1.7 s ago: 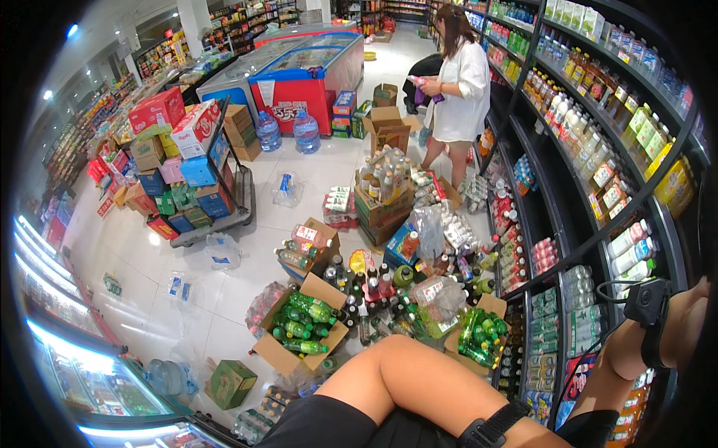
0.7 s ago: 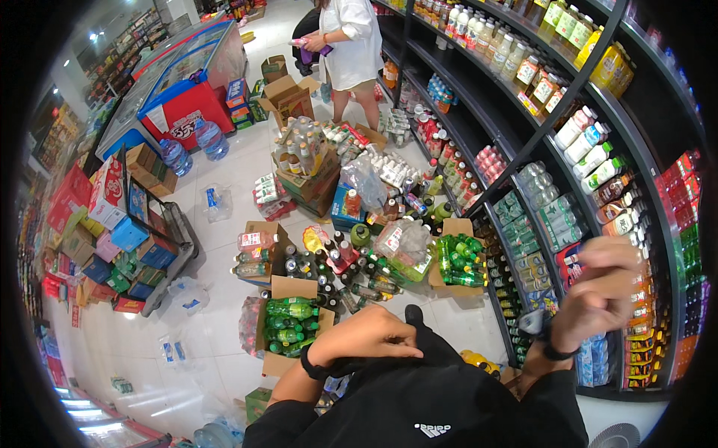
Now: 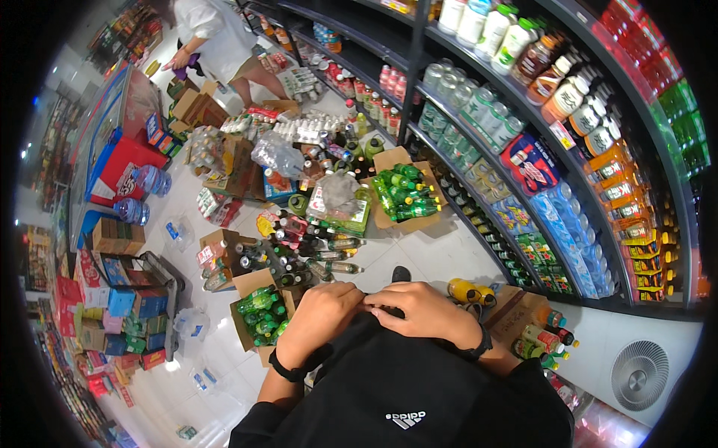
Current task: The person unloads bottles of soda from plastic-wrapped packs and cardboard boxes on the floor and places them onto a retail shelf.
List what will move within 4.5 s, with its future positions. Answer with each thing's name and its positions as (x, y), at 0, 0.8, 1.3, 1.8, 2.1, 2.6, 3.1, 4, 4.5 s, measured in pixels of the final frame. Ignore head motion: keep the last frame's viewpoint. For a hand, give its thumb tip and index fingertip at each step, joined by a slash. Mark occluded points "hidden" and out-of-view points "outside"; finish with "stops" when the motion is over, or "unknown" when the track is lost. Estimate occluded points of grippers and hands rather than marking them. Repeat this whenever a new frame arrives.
left hand: (360, 308)/(355, 302) (479, 329)/(472, 312) (443, 330)/(439, 316) (303, 310)/(309, 307) (331, 309)/(318, 299) (392, 273)/(394, 273) (492, 250)/(487, 249) (154, 292)/(187, 299) (283, 373)/(294, 369)
right hand: (379, 312)/(371, 304) (487, 326)/(484, 318) (458, 337)/(451, 325) (351, 311)/(355, 314) (386, 346)/(392, 350) (479, 320)/(476, 322) (545, 290)/(533, 299) (425, 202)/(432, 209) (383, 219)/(379, 218)

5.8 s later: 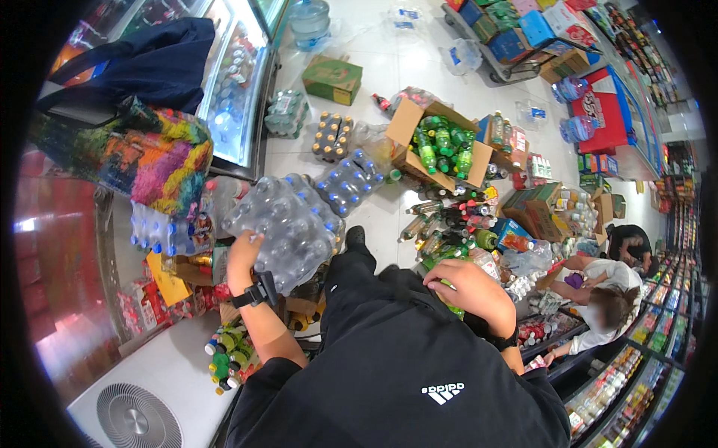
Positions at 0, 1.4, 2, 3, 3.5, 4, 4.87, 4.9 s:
left hand: (262, 235)/(254, 232) (314, 274)/(304, 276) (314, 275)/(307, 276) (318, 287)/(288, 275) (324, 281)/(298, 265) (315, 284)/(295, 260) (317, 277)/(299, 262) (321, 275)/(306, 263)
right hand: (436, 287)/(434, 282) (486, 204)/(482, 201) (491, 197)/(485, 196) (456, 273)/(449, 269) (453, 302)/(447, 297) (416, 304)/(411, 302) (342, 261)/(319, 241) (341, 261)/(320, 240)

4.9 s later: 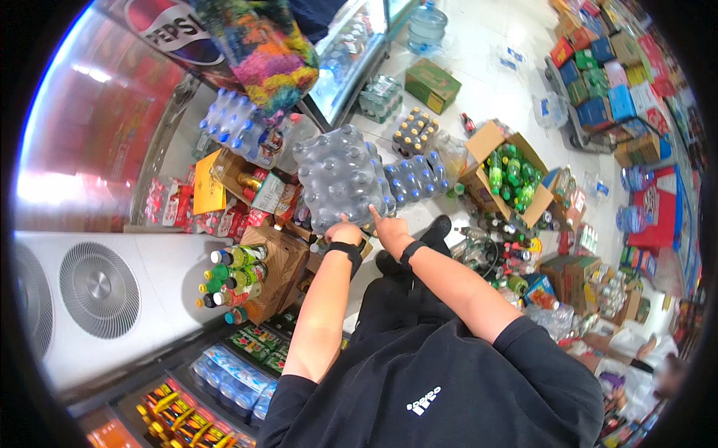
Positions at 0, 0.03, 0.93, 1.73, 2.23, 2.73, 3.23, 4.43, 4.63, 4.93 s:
left hand: (354, 235)/(342, 215) (359, 234)/(349, 219) (368, 232)/(352, 208) (354, 236)/(344, 210) (354, 228)/(343, 206) (368, 222)/(328, 202) (365, 245)/(318, 225) (371, 242)/(324, 219) stops
right hand: (383, 231)/(371, 203) (383, 231)/(373, 203) (390, 219)/(383, 195) (387, 228)/(375, 209) (474, 254)/(479, 261) (448, 203)/(449, 212) (421, 137)/(420, 140) (425, 127)/(423, 127) (424, 122)/(423, 122) (422, 117)/(422, 118)

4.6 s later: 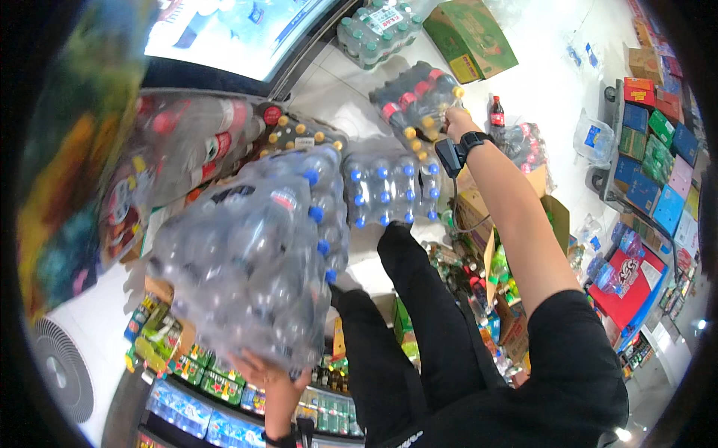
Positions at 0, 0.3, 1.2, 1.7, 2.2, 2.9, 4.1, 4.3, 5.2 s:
shrink-wrapped pack of yellow-capped cola: (431, 116) (431, 113) (406, 83) (405, 78) (405, 78) (409, 110) (409, 123) stops
cola bottle with yellow cap and red label: hidden hidden hidden hidden hidden (421, 120) (445, 140) (500, 221) hidden
left hand: (310, 370)/(241, 350) (308, 373)/(241, 353) (315, 389)/(266, 368) (306, 392)/(280, 371) (306, 390)/(269, 367) (309, 388)/(253, 365) (308, 361)/(244, 340) (315, 345)/(248, 324) unknown
right hand: (444, 109)/(442, 107) (445, 103)/(444, 105) (421, 69)/(418, 72) (419, 88)/(415, 80) (420, 105)/(414, 91) (407, 132)/(406, 136) (472, 143)/(489, 150) (568, 227)/(569, 219) unknown

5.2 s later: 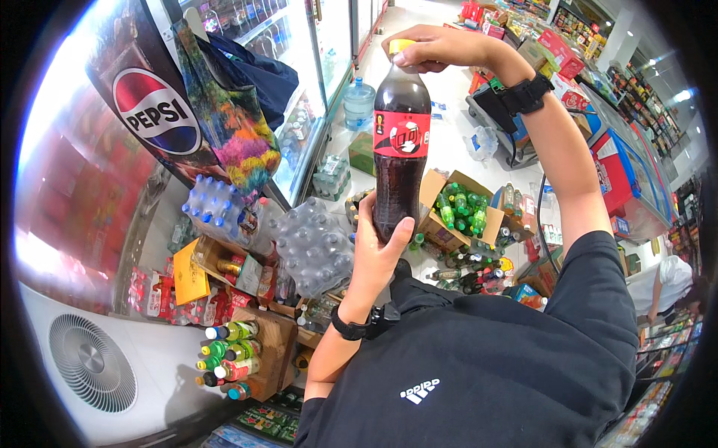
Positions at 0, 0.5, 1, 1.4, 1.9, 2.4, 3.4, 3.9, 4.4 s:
cola bottle with yellow cap and red label: (401, 146) (397, 140) (418, 146) (400, 185) (395, 277) (418, 226) (374, 196) (373, 201) (368, 206)
left hand: (411, 219)/(387, 193) (410, 221)/(375, 189) (418, 235)/(388, 193) (392, 256)/(383, 229) (383, 294)/(371, 265) (414, 229)/(404, 221) (369, 202)/(362, 201) (368, 209)/(364, 203) (366, 215)/(363, 207)
right hand: (398, 62)/(389, 63) (389, 52)/(389, 61) (422, 155)/(389, 101) (387, 227)/(399, 163) (407, 302)/(398, 264) (423, 256)/(417, 225) (448, 255)/(446, 258) (443, 264)/(441, 267) (441, 264)/(439, 266)

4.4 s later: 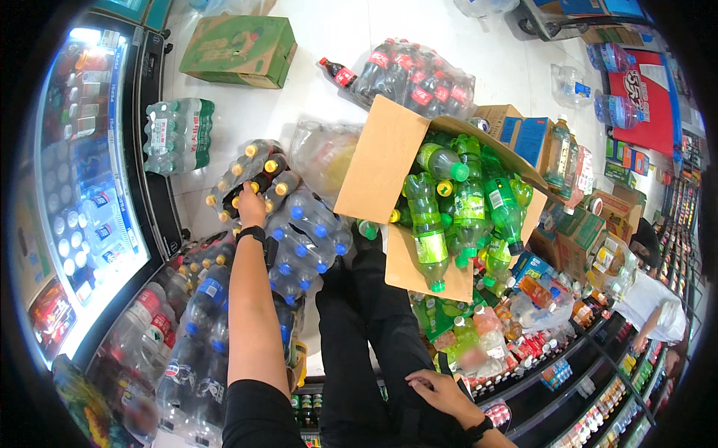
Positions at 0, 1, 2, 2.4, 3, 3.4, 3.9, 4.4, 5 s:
cola bottle with yellow cap and red label: (254, 190) (249, 206) (249, 206) (249, 206) hidden hidden hidden hidden hidden
green soda bottle: (368, 228) (368, 228) (368, 228) (365, 215) (420, 339) (450, 363) (492, 406) (498, 390) (495, 327)
left hand: (259, 194)/(249, 179) (327, 352)/(320, 351) (244, 421)/(229, 411) (230, 430)/(217, 423) (223, 412)/(216, 409) (217, 402)/(205, 394) unknown
right hand: (415, 383)/(411, 378) (505, 401)/(508, 396) (379, 304)/(383, 284) (357, 223)/(371, 215) (412, 346)/(425, 335) (445, 375)/(442, 365) (490, 411)/(492, 391) (503, 391)/(505, 371) (498, 352)/(495, 326)

